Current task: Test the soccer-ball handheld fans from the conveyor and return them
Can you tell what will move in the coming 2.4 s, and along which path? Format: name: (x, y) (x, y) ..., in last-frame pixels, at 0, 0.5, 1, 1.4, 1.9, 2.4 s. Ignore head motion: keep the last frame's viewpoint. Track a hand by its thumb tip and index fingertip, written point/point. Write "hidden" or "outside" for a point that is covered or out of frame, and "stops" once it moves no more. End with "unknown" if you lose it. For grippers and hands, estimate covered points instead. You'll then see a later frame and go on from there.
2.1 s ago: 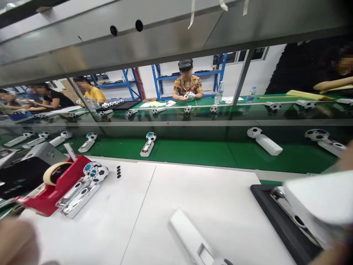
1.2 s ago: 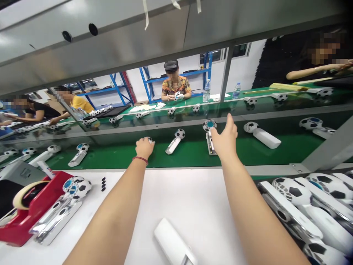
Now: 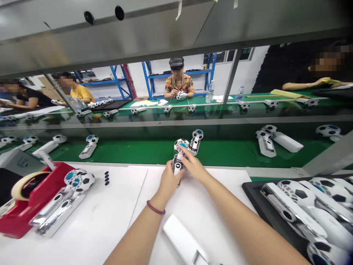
soccer-ball handheld fan: (179, 156) (182, 164) stops
right hand: (182, 158)/(178, 146) (185, 159)/(179, 150) (185, 160)/(180, 150) (186, 160)/(180, 150) (186, 160)/(180, 149) (185, 158)/(189, 143)

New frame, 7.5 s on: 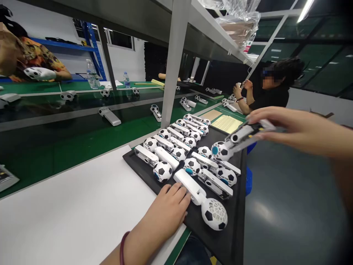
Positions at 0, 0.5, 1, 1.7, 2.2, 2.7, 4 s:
soccer-ball handheld fan: (240, 138) (233, 168) (222, 217) (209, 214) (210, 217) (225, 241) (224, 243)
soccer-ball handheld fan: (200, 197) (200, 197) (200, 197) (200, 197) (200, 197) (200, 197) (223, 206)
left hand: (186, 208)/(190, 196) (194, 173)/(195, 175) (198, 191)/(198, 188) (187, 213)/(192, 184) (210, 222)/(211, 185) (223, 237)/(222, 221) (220, 239)/(221, 231)

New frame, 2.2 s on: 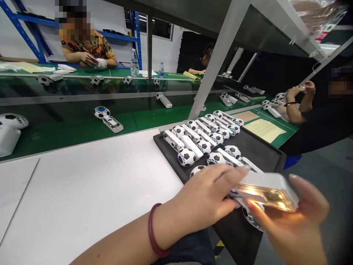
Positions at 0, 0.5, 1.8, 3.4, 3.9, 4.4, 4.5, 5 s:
soccer-ball handheld fan: (251, 189) (247, 228) (246, 229) (216, 198) (219, 195) (222, 192) (224, 196) (224, 206)
soccer-ball handheld fan: (253, 215) (253, 215) (245, 203) (241, 199) stops
soccer-ball handheld fan: (108, 119) (108, 119) (108, 119) (108, 119) (170, 102) (174, 108) (173, 110) (134, 128)
left hand: (238, 203)/(249, 172) (242, 228)/(243, 215) (238, 228)/(240, 223) (142, 122)/(146, 120) (172, 114)/(165, 113) (171, 119)/(164, 117) (168, 116)/(164, 114) (114, 137)/(120, 125)
right hand: (249, 200)/(289, 181) (246, 240)/(248, 221) (273, 220)/(264, 206) (231, 223)/(230, 196) unknown

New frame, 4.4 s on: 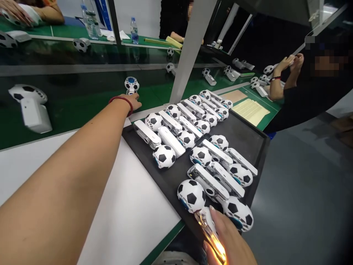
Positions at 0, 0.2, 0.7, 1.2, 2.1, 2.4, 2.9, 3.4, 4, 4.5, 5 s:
soccer-ball handheld fan: (203, 216) (204, 225) (204, 239) (180, 228) hidden hidden hidden hidden hidden hidden hidden
soccer-ball handheld fan: (132, 90) (126, 94) outside hidden hidden outside hidden hidden hidden hidden hidden
soccer-ball handheld fan: (32, 107) (32, 107) (32, 107) (32, 107) (68, 105) (67, 113) (82, 114) (32, 136) (18, 148) (8, 154) (9, 155)
left hand: (143, 106)/(134, 102) (138, 101)/(132, 98) (5, 155)/(25, 127) outside outside/(20, 210) (50, 186)/(40, 181) outside unknown
right hand: (213, 240)/(211, 209) (215, 238)/(211, 210) (213, 245)/(209, 217) unknown

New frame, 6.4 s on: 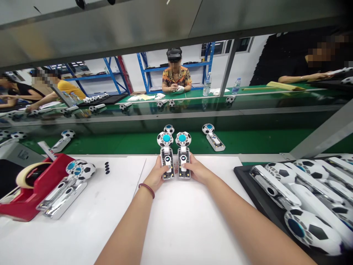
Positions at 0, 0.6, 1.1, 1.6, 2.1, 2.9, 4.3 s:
soccer-ball handheld fan: (167, 155) (160, 147) (144, 135) (124, 119) (179, 124) (189, 125) (189, 125)
soccer-ball handheld fan: (184, 155) (187, 144) (212, 127) (258, 95) (237, 123) stops
soccer-ball handheld fan: (213, 138) (213, 138) (213, 138) (213, 138) (241, 135) (227, 113) (182, 149)
soccer-ball handheld fan: (169, 130) (169, 130) (169, 130) (169, 130) (169, 130) (203, 135) (157, 155)
right hand: (181, 165)/(182, 152) (183, 158)/(183, 144) unknown

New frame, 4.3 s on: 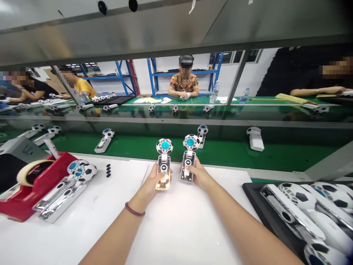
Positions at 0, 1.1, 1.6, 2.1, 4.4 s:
soccer-ball handheld fan: (189, 158) (190, 159) (189, 159) (190, 158) (224, 134)
soccer-ball handheld fan: (164, 163) (163, 163) (163, 163) (165, 163) (172, 137)
left hand: (168, 171)/(166, 165) (166, 170)/(165, 165) (167, 172)/(164, 164) (169, 173)/(166, 165) (180, 138)/(177, 137)
right hand: (185, 165)/(189, 156) (185, 166)/(188, 155) (185, 169)/(189, 154) (185, 168)/(189, 154) (219, 128)/(221, 134)

